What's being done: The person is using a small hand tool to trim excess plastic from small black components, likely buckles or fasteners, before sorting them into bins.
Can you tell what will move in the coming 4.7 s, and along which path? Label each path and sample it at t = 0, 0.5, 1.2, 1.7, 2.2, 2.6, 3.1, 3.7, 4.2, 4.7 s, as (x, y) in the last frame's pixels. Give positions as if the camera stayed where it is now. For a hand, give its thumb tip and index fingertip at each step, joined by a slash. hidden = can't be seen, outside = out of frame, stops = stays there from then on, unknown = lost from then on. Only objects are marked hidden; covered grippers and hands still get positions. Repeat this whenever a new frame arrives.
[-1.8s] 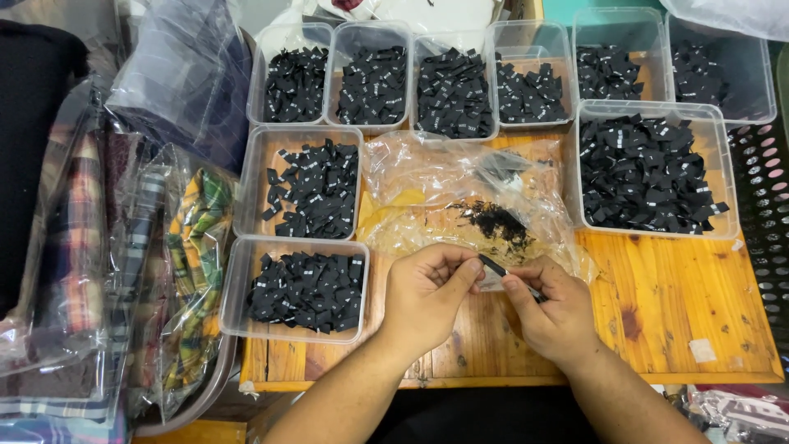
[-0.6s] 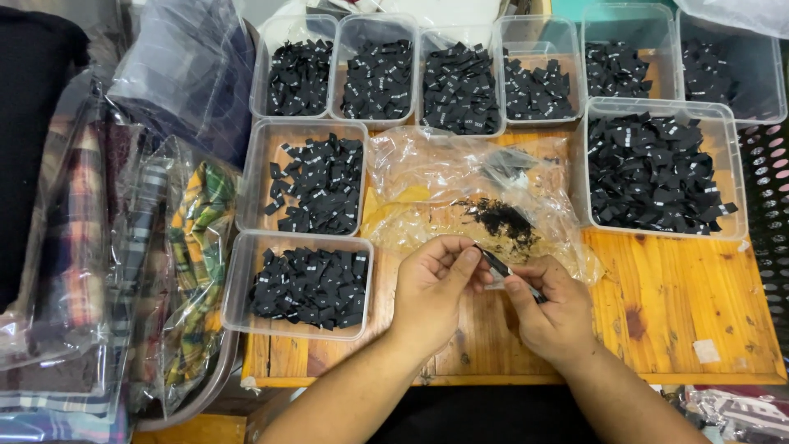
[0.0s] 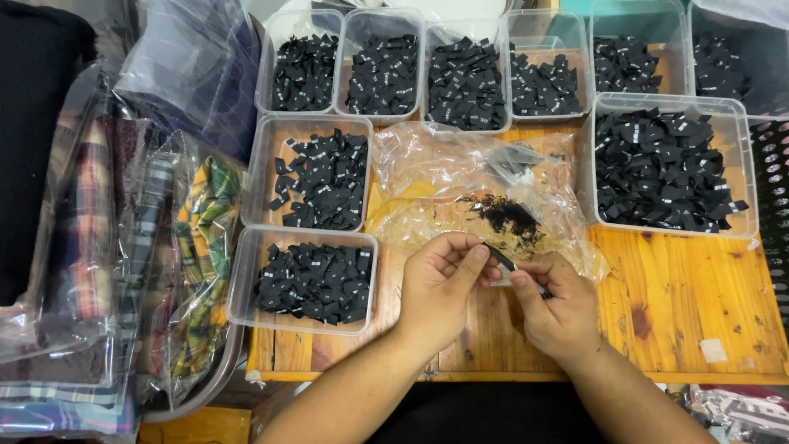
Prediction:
left hand: (483, 249)/(487, 246) (483, 249)/(487, 247) (488, 253)/(491, 249) (488, 252)/(492, 247) (492, 258)/(496, 252) (492, 258)/(497, 254) (491, 256)/(495, 252) (491, 260)/(496, 256) (488, 255)/(493, 245) (466, 242)/(481, 231)
right hand: (521, 267)/(517, 263) (524, 266)/(519, 263) (523, 269)/(518, 264) (527, 267)/(519, 265) (524, 271)/(520, 268) (524, 270)/(520, 269) (529, 268)/(521, 265) (522, 272)/(519, 271) (537, 265)/(524, 258) (526, 267)/(517, 238)

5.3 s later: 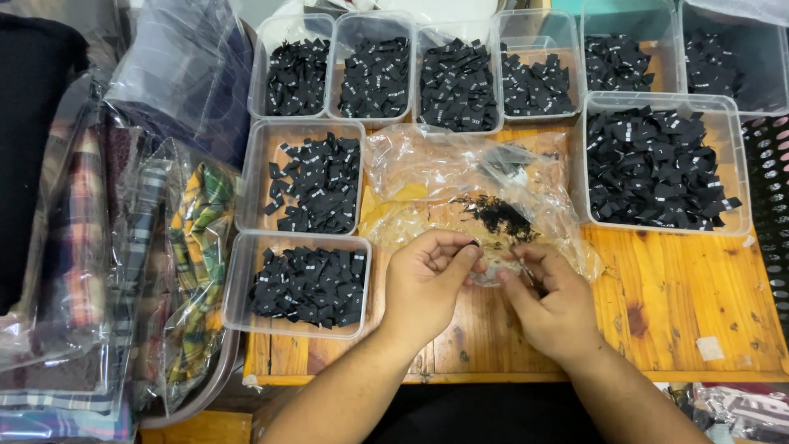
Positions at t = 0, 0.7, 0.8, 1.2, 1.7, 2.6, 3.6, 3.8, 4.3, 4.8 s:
black thread snips: (529, 274) (535, 262) (540, 260) (538, 266) (530, 267) (508, 277) stops
small black fabric label: (475, 245) (499, 262) (499, 261) (497, 259) (502, 266) (488, 257) stops
left hand: (474, 252)/(475, 243) (488, 267)/(489, 236) (488, 266)/(489, 236) (486, 265)/(487, 237) (498, 267)/(503, 254) (483, 264)/(489, 259) stops
right hand: (507, 271)/(510, 250) (518, 260)/(512, 250) (525, 257)/(517, 251) (523, 260)/(517, 251) (517, 269)/(507, 264) (508, 283)/(495, 279) (508, 283)/(496, 282) (508, 283)/(498, 284) (508, 282)/(498, 283) (513, 277)/(500, 287)

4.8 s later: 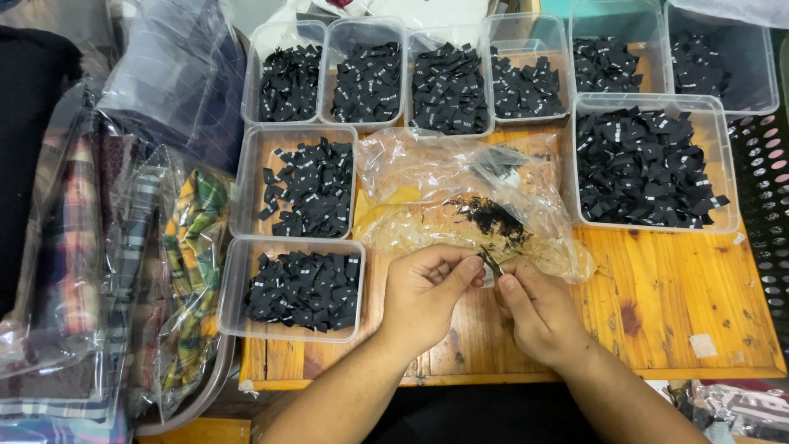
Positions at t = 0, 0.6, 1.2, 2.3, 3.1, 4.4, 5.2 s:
black thread snips: (503, 274) (500, 274) (506, 270) (501, 275) (524, 269) (537, 256) (530, 267)
left hand: (478, 264)/(483, 263) (472, 258)/(477, 260) (475, 261)/(479, 254) (475, 261)/(481, 256) (473, 260)/(477, 238) (488, 266)/(494, 248) (485, 276)/(492, 232)
right hand: (505, 277)/(494, 288) (501, 282)/(493, 283) (512, 274)/(492, 289) (507, 274)/(494, 288) (515, 282)/(494, 265) (513, 266)/(498, 258) (508, 273)/(499, 253)

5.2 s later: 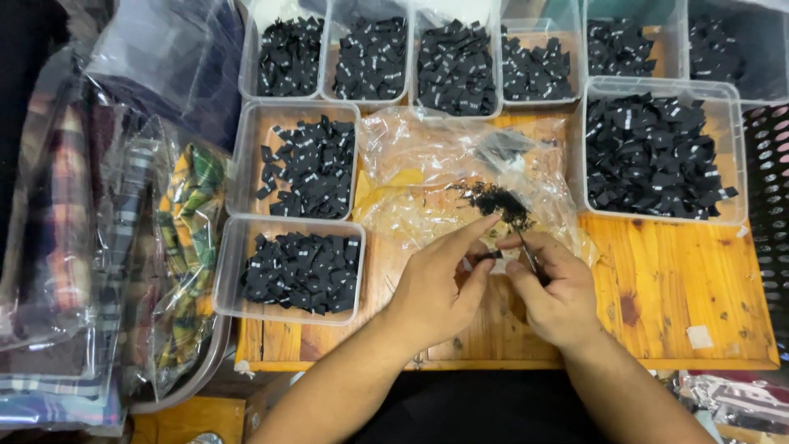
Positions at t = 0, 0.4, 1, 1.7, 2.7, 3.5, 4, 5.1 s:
black thread snips: (531, 258) (531, 260) (533, 256) (536, 254) (500, 273) (499, 273) (496, 269) (497, 265)
small black fabric label: (488, 255) (487, 261) (495, 262) (493, 255) (476, 251) (477, 252) (475, 248) (474, 245)
left hand: (487, 266)/(495, 221) (486, 270)/(490, 222) (489, 274)/(493, 222) (486, 263)/(487, 254) (474, 256)/(476, 257) (475, 259)/(475, 260) (472, 255)/(476, 253) (472, 253)/(475, 248)
right hand: (509, 263)/(500, 243) (506, 259)/(503, 253) (504, 267)/(503, 258) (517, 267)/(505, 264) (501, 280)/(485, 279) (501, 279)/(486, 277) (497, 276)/(484, 274) (499, 273)/(489, 274)

